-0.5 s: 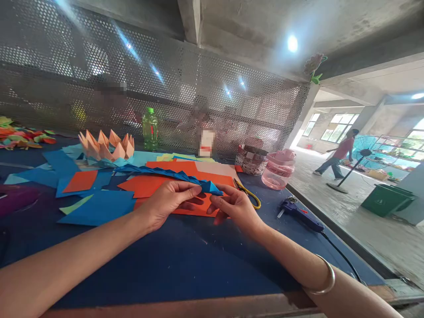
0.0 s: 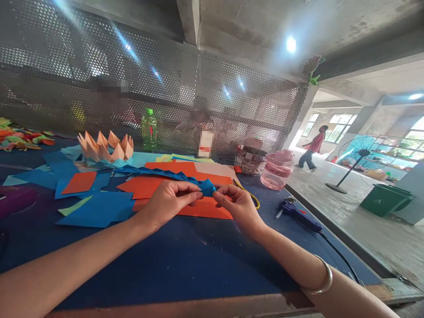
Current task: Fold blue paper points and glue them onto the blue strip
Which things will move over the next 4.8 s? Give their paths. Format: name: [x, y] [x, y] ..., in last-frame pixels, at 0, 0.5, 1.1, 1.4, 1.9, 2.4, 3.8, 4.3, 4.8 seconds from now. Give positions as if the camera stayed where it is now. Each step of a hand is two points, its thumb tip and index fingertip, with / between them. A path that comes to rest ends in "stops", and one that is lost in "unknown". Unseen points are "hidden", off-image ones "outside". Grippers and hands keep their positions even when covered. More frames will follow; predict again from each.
folded blue paper point: [207, 188] [208, 193] [206, 198] [205, 193] [206, 189] [209, 191] [207, 194] [206, 188] [209, 193]
left hand: [205, 195]/[206, 192] [208, 199]/[209, 190] [209, 199]/[209, 199] [205, 194]/[206, 195] [200, 190]/[202, 188] [202, 191]/[205, 190] [207, 198]/[201, 205] [203, 191]/[195, 203] [205, 195]/[195, 205]
right hand: [215, 194]/[217, 200] [214, 195]/[217, 198] [213, 197]/[217, 199] [211, 197]/[212, 190] [211, 199]/[216, 198] [214, 198]/[223, 198] [211, 197]/[214, 202] [216, 190]/[218, 201] [221, 186]/[212, 191]

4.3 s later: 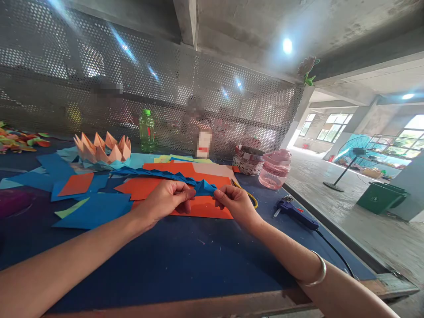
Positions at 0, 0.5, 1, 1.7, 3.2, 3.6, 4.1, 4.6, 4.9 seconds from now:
folded blue paper point: [204, 188] [207, 193] [204, 194] [204, 197] [202, 199] stops
left hand: [201, 191]/[193, 203] [203, 195]/[193, 205] [206, 198]/[205, 197] [205, 200]/[203, 199] [202, 202]/[203, 202] [200, 203]/[201, 202] [204, 198]/[205, 203] [204, 202]/[203, 203] [204, 204]/[201, 205]
right hand: [214, 190]/[217, 201] [219, 186]/[210, 191] [208, 199]/[207, 193] [210, 200]/[211, 195] [212, 204]/[202, 200] [214, 204]/[202, 203] [214, 205]/[201, 205] [211, 203]/[208, 201] [208, 204]/[207, 202]

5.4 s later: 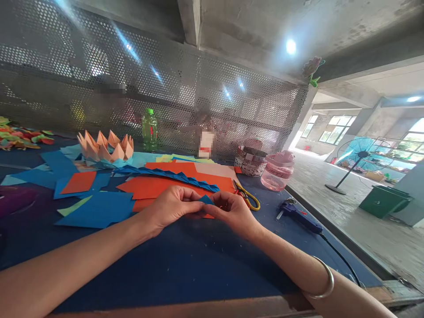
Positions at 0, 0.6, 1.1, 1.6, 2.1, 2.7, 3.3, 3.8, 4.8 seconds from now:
folded blue paper point: [206, 201] [208, 200] [208, 201] [205, 202] [206, 203] [203, 203] [198, 205] [200, 204] [207, 194]
left hand: [209, 205]/[204, 208] [211, 204]/[207, 207] [211, 205]/[205, 209] [212, 213]/[209, 213] [207, 205]/[200, 211] [208, 205]/[200, 209] [206, 212]/[196, 216] [203, 203]/[191, 214] [200, 187]/[191, 196]
right hand: [206, 205]/[208, 204] [207, 206]/[213, 210] [210, 204]/[215, 210] [209, 203]/[213, 211] [208, 204]/[216, 211] [210, 204]/[210, 210] [207, 209]/[206, 214] [210, 205]/[209, 210] [218, 196]/[217, 202]

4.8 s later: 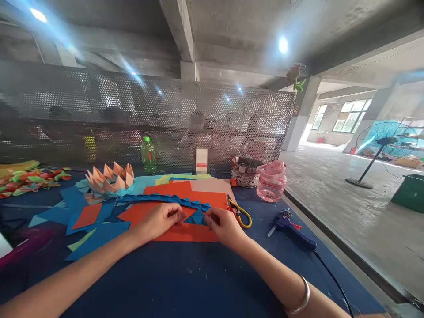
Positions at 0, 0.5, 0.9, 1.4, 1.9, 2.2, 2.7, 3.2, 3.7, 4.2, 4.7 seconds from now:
folded blue paper point: [197, 218] [199, 223] stops
blue paper strip with points: [162, 199] [161, 198] [159, 194] [155, 199] [160, 199] [158, 206] [151, 207] [151, 205] stops
left hand: [188, 213]/[181, 222] [198, 209]/[206, 202] [205, 199]/[209, 200] [204, 202]/[212, 204] [210, 201]/[219, 199] [213, 209]/[222, 192] [210, 211]/[212, 208] [205, 213]/[202, 215] [205, 210]/[202, 215] [206, 208]/[204, 211] [211, 207]/[203, 210]
right hand: [206, 220]/[206, 225] [210, 222]/[208, 227] [214, 213]/[211, 216] [224, 207]/[220, 204] [224, 193]/[218, 210] [219, 206]/[220, 208] [218, 210]/[215, 209] [214, 213]/[211, 211] [216, 211]/[214, 202] [214, 210]/[211, 208] [216, 211]/[208, 209]

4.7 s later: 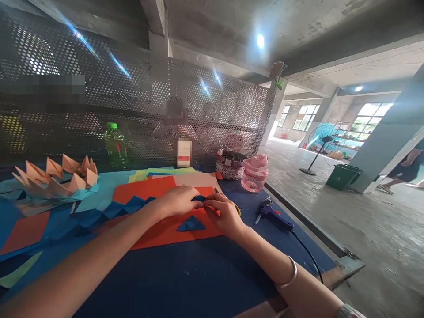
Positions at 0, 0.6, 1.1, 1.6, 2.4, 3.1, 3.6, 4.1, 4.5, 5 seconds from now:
blue paper strip with points: [125, 208] [122, 208] [121, 207] [113, 206] [101, 205] [105, 204] [103, 203] [102, 204] [100, 204] [98, 204]
blue hot glue gun: [275, 216] [269, 210] [267, 201] [220, 195] [215, 206] [216, 205] [216, 205] [218, 205] [219, 204] [223, 203]
right hand: [208, 208]/[199, 207] [277, 216]/[273, 208] [264, 209]/[264, 203] [222, 209]/[222, 205] [222, 218]/[218, 215] [215, 217]/[220, 215] [216, 216]/[220, 215] [217, 215]/[222, 215] [218, 214]/[223, 214] [225, 213]/[227, 207]

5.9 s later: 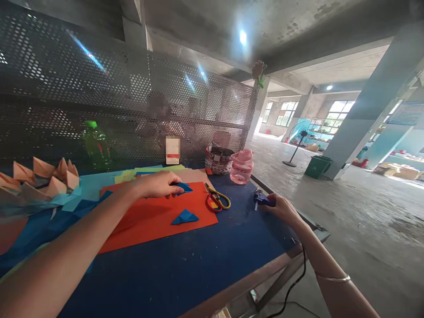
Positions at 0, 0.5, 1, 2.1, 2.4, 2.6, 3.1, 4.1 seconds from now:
folded blue paper point: [185, 217] [185, 217] [184, 217] [193, 194] [192, 194] [193, 195] [193, 196] [195, 199]
blue paper strip with points: [89, 207] [84, 210] [85, 207] [93, 206] [91, 207] [91, 207] [92, 205] [105, 193]
left hand: [185, 192]/[178, 196] [182, 194]/[175, 198] [179, 193]/[172, 197] [186, 199]/[178, 204] [186, 199]/[178, 204] [187, 198]/[178, 204] [188, 198]/[185, 202] [190, 201]/[183, 208]
right hand: [262, 205]/[266, 201] [196, 218]/[196, 209] [191, 218]/[192, 215] [199, 197]/[199, 195] [200, 197]/[199, 196] [200, 197]/[199, 196] [201, 197]/[199, 198] [195, 202]/[198, 196]

